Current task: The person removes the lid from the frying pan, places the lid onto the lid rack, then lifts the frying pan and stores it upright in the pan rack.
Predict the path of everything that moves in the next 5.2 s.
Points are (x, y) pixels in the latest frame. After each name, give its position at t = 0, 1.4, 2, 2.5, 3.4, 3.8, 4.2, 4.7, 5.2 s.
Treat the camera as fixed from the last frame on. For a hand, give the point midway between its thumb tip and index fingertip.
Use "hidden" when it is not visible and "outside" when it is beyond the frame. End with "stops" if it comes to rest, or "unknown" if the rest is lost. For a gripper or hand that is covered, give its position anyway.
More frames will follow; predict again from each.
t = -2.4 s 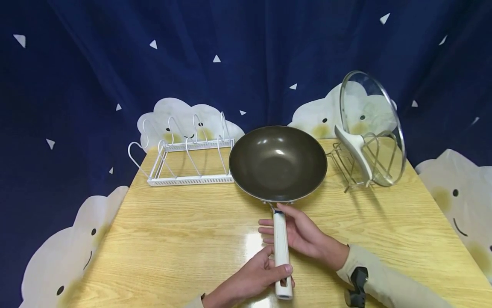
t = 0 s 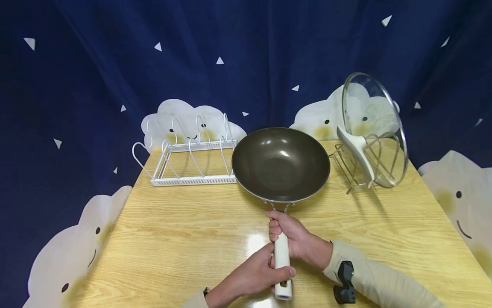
white frying pan with dark interior: (281, 166) (281, 158) (278, 150) (275, 143) (265, 124) (259, 121) (255, 116) (245, 104) (237, 95)
left hand: (293, 265) (291, 267) (286, 264) (282, 262) (272, 246) (268, 242) (266, 241) (260, 235) (252, 227)
right hand: (273, 217) (271, 213) (268, 208) (264, 202) (254, 186) (249, 183) (246, 180) (240, 173) (233, 166)

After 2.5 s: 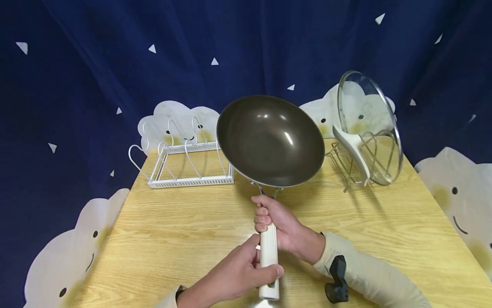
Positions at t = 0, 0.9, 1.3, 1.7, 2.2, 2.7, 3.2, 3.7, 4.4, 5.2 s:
white frying pan with dark interior: (271, 143) (260, 125) (255, 122) (250, 116) (240, 105) (231, 95) (219, 86) (208, 77) (195, 71) (189, 71)
left hand: (278, 262) (268, 246) (264, 243) (262, 241) (256, 235) (248, 228) (242, 222) (238, 216) (228, 212) (220, 209)
right hand: (260, 203) (250, 186) (245, 184) (241, 181) (235, 174) (228, 167) (221, 161) (215, 160) (206, 155) (199, 153)

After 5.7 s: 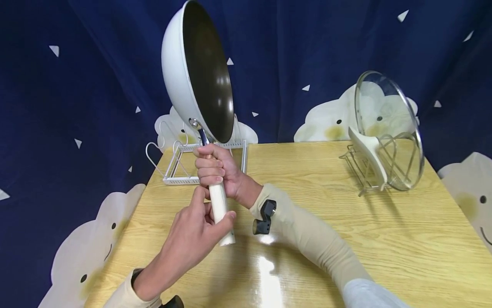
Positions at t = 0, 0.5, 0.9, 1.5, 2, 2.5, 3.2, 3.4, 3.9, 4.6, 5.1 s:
white frying pan with dark interior: (199, 74) (201, 78) (202, 82) (204, 87) (206, 92) (207, 97) (210, 106) (211, 107) (213, 113) (215, 116) (217, 117)
left hand: (226, 209) (225, 209) (223, 210) (222, 212) (223, 213) (224, 214) (226, 215) (227, 215) (230, 216) (232, 218) (235, 218)
right hand: (209, 153) (208, 153) (208, 154) (209, 157) (210, 159) (210, 160) (213, 164) (214, 166) (217, 169) (220, 172) (222, 173)

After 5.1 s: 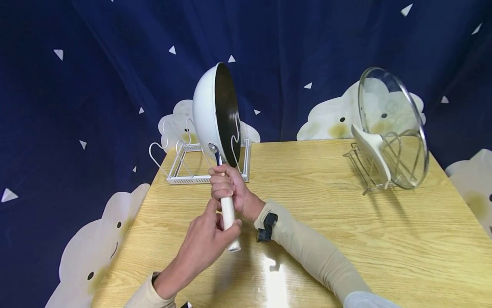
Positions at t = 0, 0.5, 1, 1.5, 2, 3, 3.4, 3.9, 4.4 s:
white frying pan with dark interior: (218, 117) (218, 120) (220, 122) (221, 123) (221, 125) (223, 127) stops
left hand: (236, 217) (238, 219) (239, 219) (240, 219) (241, 219) (245, 222) (246, 224) stops
right hand: (223, 172) (225, 175) (226, 176) (227, 177) (228, 178) (232, 182) (233, 184) (233, 186) (232, 188)

